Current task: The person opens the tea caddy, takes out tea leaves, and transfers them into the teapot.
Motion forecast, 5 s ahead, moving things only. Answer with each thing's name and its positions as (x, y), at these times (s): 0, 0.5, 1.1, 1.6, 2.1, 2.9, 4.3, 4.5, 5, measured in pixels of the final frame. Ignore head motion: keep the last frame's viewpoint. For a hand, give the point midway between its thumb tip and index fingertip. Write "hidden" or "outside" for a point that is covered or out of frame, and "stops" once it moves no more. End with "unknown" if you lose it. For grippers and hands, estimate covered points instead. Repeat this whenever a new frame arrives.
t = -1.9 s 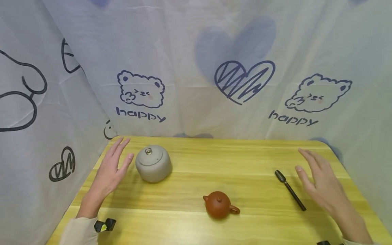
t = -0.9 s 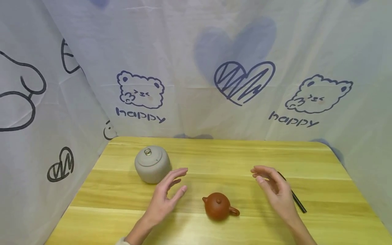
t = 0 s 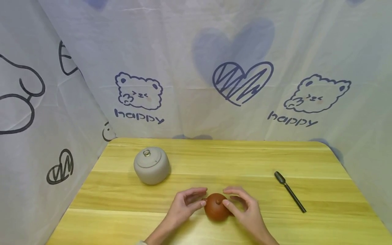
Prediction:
red-brown clay teapot: (217, 209) (216, 209) (215, 201) (214, 192) (213, 185) (213, 181) stops
red-brown teapot lid: (218, 202) (218, 201) (216, 194) (215, 184) (215, 177) (214, 175) (233, 181) (237, 185) (235, 193)
left hand: (205, 192) (207, 195) (205, 187) (203, 180) (203, 174) stops
right hand: (221, 192) (215, 196) (213, 189) (212, 180) (212, 174) (212, 170) (232, 176) (234, 180) (231, 187)

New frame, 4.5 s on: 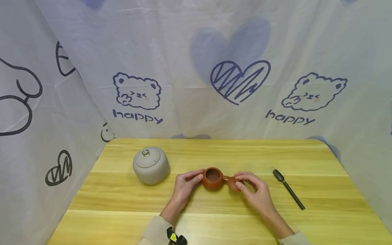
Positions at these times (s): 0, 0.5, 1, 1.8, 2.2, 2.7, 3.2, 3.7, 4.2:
red-brown teapot lid: (236, 183) (234, 191) (230, 194) stops
left hand: (202, 170) (202, 171) (201, 170) (202, 171) (201, 170) (198, 170) (192, 163) (174, 152) (158, 148)
right hand: (232, 179) (230, 185) (226, 188) (226, 189) (226, 189) (226, 180) (220, 170) (206, 162) (189, 162)

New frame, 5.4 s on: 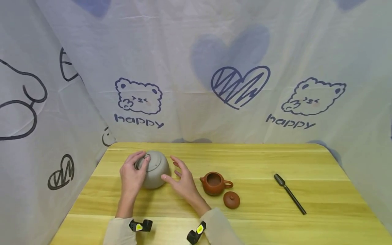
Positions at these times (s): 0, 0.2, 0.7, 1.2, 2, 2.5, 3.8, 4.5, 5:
gray tea caddy lid with ring pull: (149, 162) (149, 162) (149, 162) (149, 162) (149, 160) (149, 160) (133, 161) (124, 165) (120, 172)
left hand: (148, 153) (149, 153) (149, 153) (149, 153) (148, 152) (147, 151) (130, 152) (121, 156) (117, 163)

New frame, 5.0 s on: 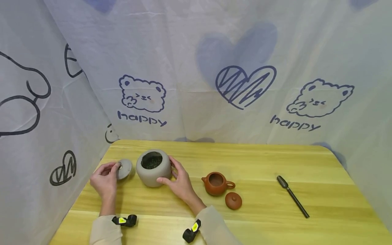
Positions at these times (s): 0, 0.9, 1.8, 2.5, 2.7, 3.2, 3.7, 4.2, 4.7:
left hand: (120, 160) (118, 167) (116, 166) (121, 162) (125, 162) (134, 161) (140, 162) (142, 163) (144, 163)
right hand: (165, 164) (164, 164) (165, 164) (164, 164) (166, 163) (168, 158) (175, 160) (190, 164) (207, 170)

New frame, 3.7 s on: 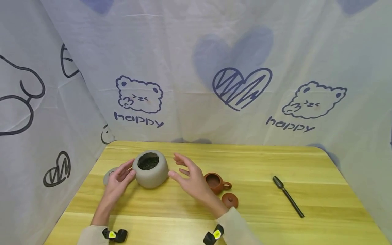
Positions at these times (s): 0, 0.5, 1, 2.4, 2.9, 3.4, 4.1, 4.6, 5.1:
black tea scoop: (288, 196) (288, 196) (288, 196) (288, 196) (288, 196) (288, 195) (286, 195) (280, 187) (270, 185)
right hand: (172, 161) (187, 165) (204, 171) (278, 190) (288, 194) (286, 197) (284, 194) (280, 184) (273, 177)

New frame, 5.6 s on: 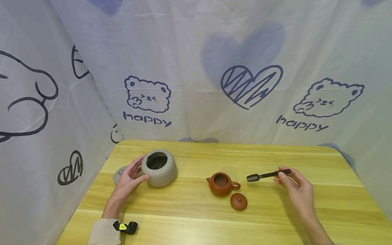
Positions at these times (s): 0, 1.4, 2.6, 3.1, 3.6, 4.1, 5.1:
black tea scoop: (269, 175) (219, 153) (177, 149) (169, 152) (166, 153) (163, 154) (166, 155)
right hand: (273, 168) (228, 146) (186, 141) (175, 142) (169, 144) (164, 149) (165, 151)

